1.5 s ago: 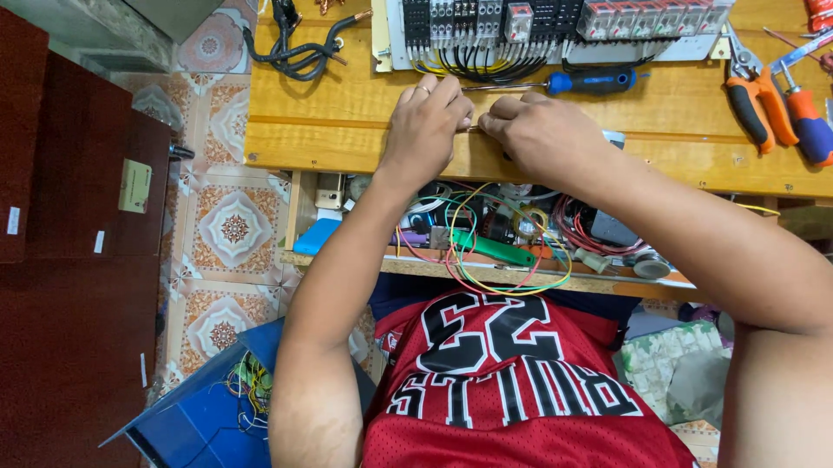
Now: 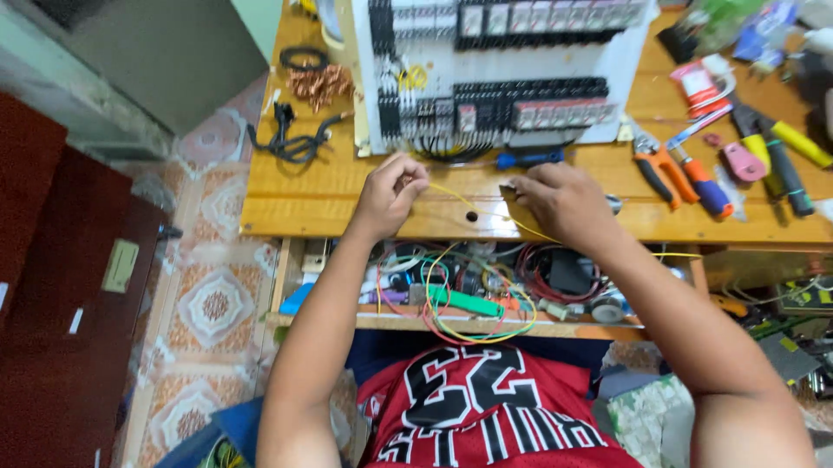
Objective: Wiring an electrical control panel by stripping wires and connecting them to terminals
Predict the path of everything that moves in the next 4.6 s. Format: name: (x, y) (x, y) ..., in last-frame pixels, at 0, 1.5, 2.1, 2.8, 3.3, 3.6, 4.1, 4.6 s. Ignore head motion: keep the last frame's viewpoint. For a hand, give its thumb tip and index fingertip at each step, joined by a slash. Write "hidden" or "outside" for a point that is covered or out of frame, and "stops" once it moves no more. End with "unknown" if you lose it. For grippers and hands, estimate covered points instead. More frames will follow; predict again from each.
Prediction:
long yellow wire: (527, 230) (545, 255) (548, 246) (559, 248) (522, 229) (632, 264) (645, 279) (564, 240)
left hand: (430, 180)/(425, 179) (504, 195)/(500, 180) (499, 184)/(507, 185) (506, 198)/(507, 192) (491, 176)/(493, 174) (478, 167)/(479, 166) (479, 170)/(482, 174) (434, 139)/(436, 146)
right hand: (519, 195)/(515, 184) (511, 174)/(517, 178) (511, 180)/(514, 185) (513, 186)/(516, 193) (502, 190)/(508, 195) (495, 189)/(499, 197) (484, 202)/(493, 215) (460, 236)/(469, 245)

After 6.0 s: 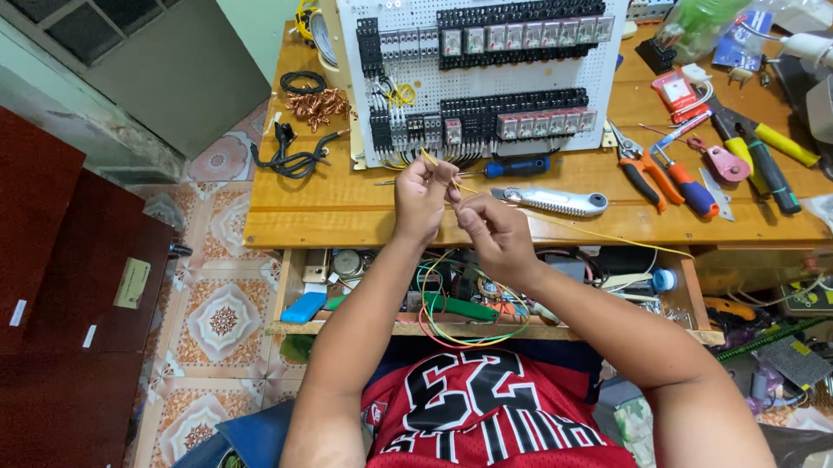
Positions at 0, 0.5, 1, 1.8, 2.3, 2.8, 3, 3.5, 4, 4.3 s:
long yellow wire: (566, 226) (568, 253) (688, 333) (680, 287) (665, 263) (625, 252) (608, 248) (562, 235) (555, 236) (523, 208)
short piece of yellow insulation: (432, 161) (406, 149) (350, 153) (280, 92) (228, 83) hidden hidden hidden hidden hidden
left hand: (450, 160)/(453, 170) (393, 136)/(400, 147) (347, 140)/(356, 155) (271, 100)/(275, 96) (228, 97)/(221, 94) (410, 102)/(413, 90) (537, 189)/(548, 135) (501, 171)/(491, 142) (505, 162)/(502, 159) (471, 150)/(478, 151)
right hand: (462, 209)/(462, 226) (446, 324)/(455, 328) (555, 259)/(548, 269) (594, 197)/(590, 212) (582, 201)/(577, 221) (618, 149)/(614, 172) (593, 103)/(582, 124) (588, 72)/(584, 97) (585, 79)/(576, 96) (569, 89)/(564, 106)

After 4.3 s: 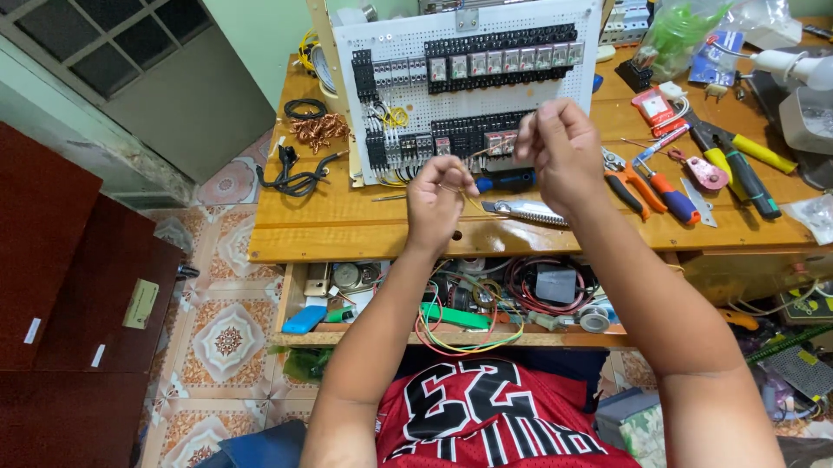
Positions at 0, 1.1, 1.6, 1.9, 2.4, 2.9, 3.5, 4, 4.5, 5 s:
long yellow wire: (508, 220) (513, 259) (508, 270) (508, 257) (501, 242) (500, 243) (493, 229) (521, 259) (507, 241) (469, 185)
left hand: (458, 167)/(465, 169) (465, 179)/(461, 180) (475, 185)/(477, 190) (468, 183)/(470, 187) (471, 185)/(474, 183) (475, 192)/(474, 190) (451, 173)/(450, 167) (481, 188)/(482, 177) (446, 167)/(448, 165) (427, 173)/(430, 169)
right hand: (543, 110)/(540, 125) (534, 165)/(540, 152) (508, 183)/(491, 194) (500, 183)/(484, 202) (521, 178)/(501, 194) (516, 180)/(502, 194) (527, 163)/(508, 185) (495, 145)/(494, 168) (468, 150)/(463, 144) (487, 195)/(481, 190)

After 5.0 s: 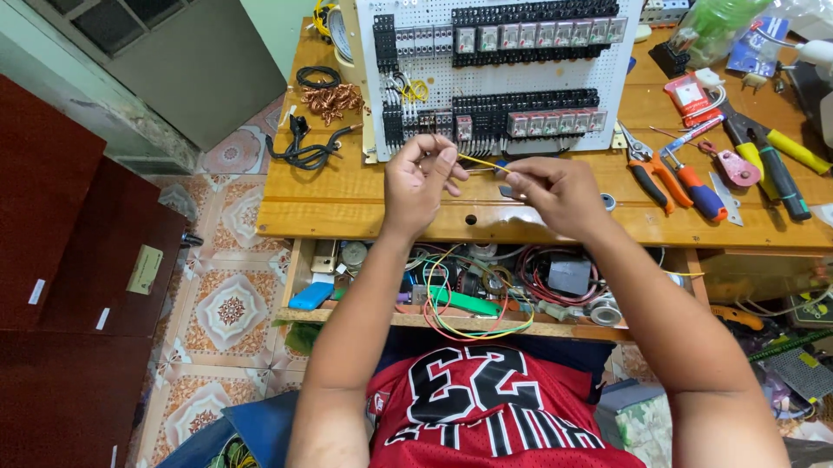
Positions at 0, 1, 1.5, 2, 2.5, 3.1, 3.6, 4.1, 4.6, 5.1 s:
long yellow wire: (492, 165) (493, 185) (488, 190) (495, 211) (526, 221) (464, 201) (446, 202) (436, 201) stops
silver utility knife: (557, 196) (557, 196) (557, 196) (557, 196) (553, 181) (503, 211) (474, 199) (457, 196) stops
left hand: (449, 149)/(451, 146) (433, 181)/(433, 172) (434, 198)/(441, 184) (434, 200)/(435, 199) (417, 207)/(426, 207) (415, 207)/(428, 206) (419, 203)/(426, 204) (418, 204)/(421, 204) stops
right hand: (509, 176)/(504, 171) (519, 180)/(521, 174) (519, 187)/(522, 185) (522, 202)/(527, 196) (542, 191)/(536, 169) (486, 215)/(481, 201) (466, 210)/(454, 193) (453, 208)/(443, 197) stops

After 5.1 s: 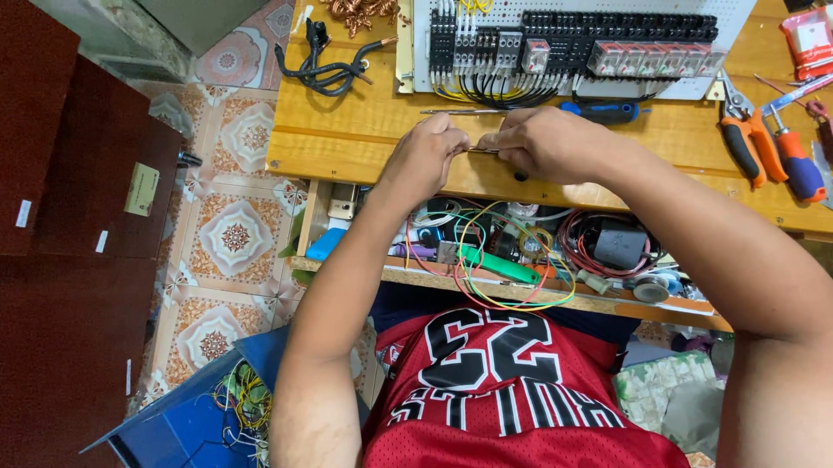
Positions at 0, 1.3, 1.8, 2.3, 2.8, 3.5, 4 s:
long yellow wire: (476, 151) (480, 149) (485, 151) (487, 149) (487, 149) (492, 147) (545, 164)
silver utility knife: (534, 155) (542, 157) (542, 158) (548, 156) (551, 157) (556, 160) (602, 146)
left hand: (455, 148)/(461, 153) (455, 146)/(461, 149) (470, 147)/(471, 150) (472, 146)/(470, 150) (474, 143)/(472, 149) (469, 142)/(469, 142) (460, 130)/(460, 132)
right hand: (503, 156)/(488, 150) (507, 157)/(490, 148) (509, 157)/(494, 151) (513, 154)/(499, 150) (515, 154)/(501, 148) (520, 160)/(504, 139) (564, 150)/(573, 140)

